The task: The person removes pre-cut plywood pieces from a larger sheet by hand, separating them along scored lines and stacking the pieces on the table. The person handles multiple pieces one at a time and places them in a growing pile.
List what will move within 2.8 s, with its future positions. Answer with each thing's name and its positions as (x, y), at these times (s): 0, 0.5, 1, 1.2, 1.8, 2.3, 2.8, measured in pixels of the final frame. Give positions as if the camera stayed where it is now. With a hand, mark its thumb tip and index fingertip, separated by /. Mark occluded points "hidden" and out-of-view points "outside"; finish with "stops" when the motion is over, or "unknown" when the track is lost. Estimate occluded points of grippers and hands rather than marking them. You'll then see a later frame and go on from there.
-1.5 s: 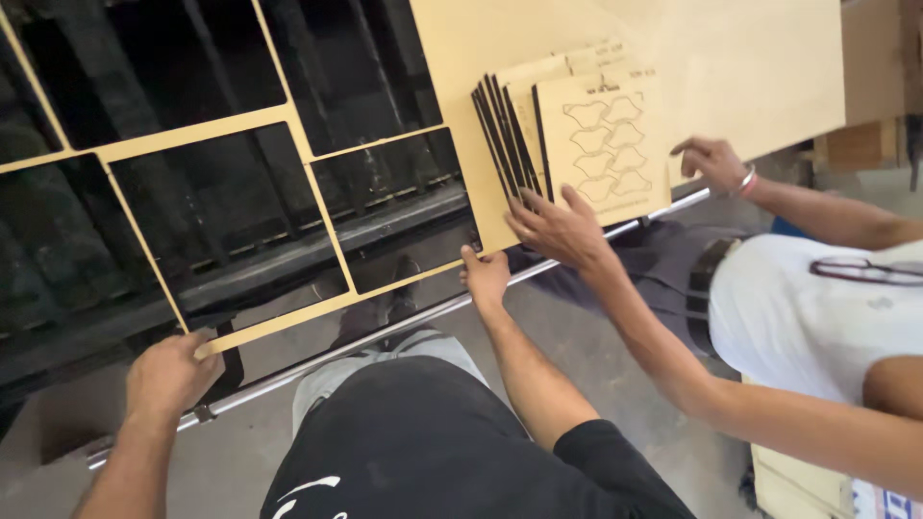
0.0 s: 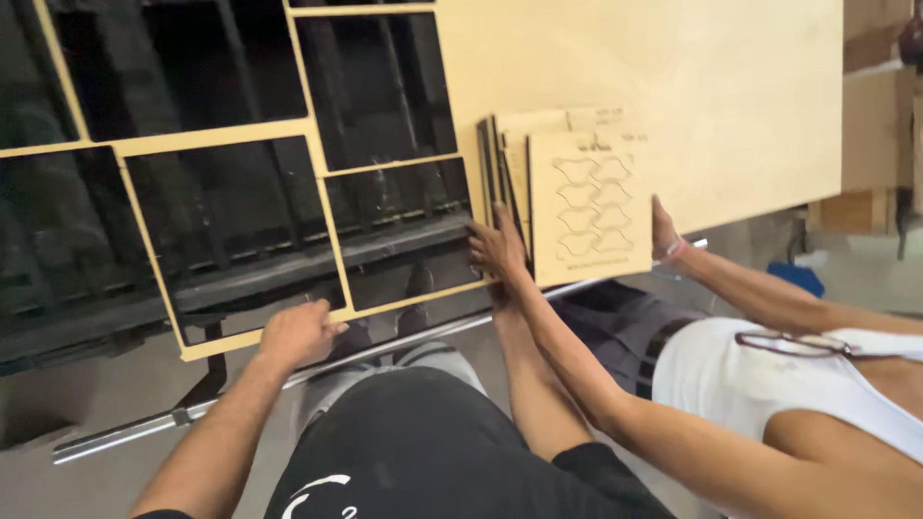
large plywood sheet with rectangular cutouts: (464, 72) (472, 84) (468, 68) (470, 64) (453, 62) (433, 56) (428, 34)
left hand: (347, 325)/(321, 320) (349, 324)/(324, 318) (350, 327)/(320, 319) (348, 326)/(319, 320) (332, 342)/(303, 337) (312, 327)/(284, 317) (306, 316)/(285, 309)
right hand: (505, 201)/(459, 217) (522, 260)/(501, 256) (546, 255)/(531, 248) (542, 256)/(528, 251) (529, 264)/(510, 274) (513, 245)/(499, 257) (513, 235)/(500, 253)

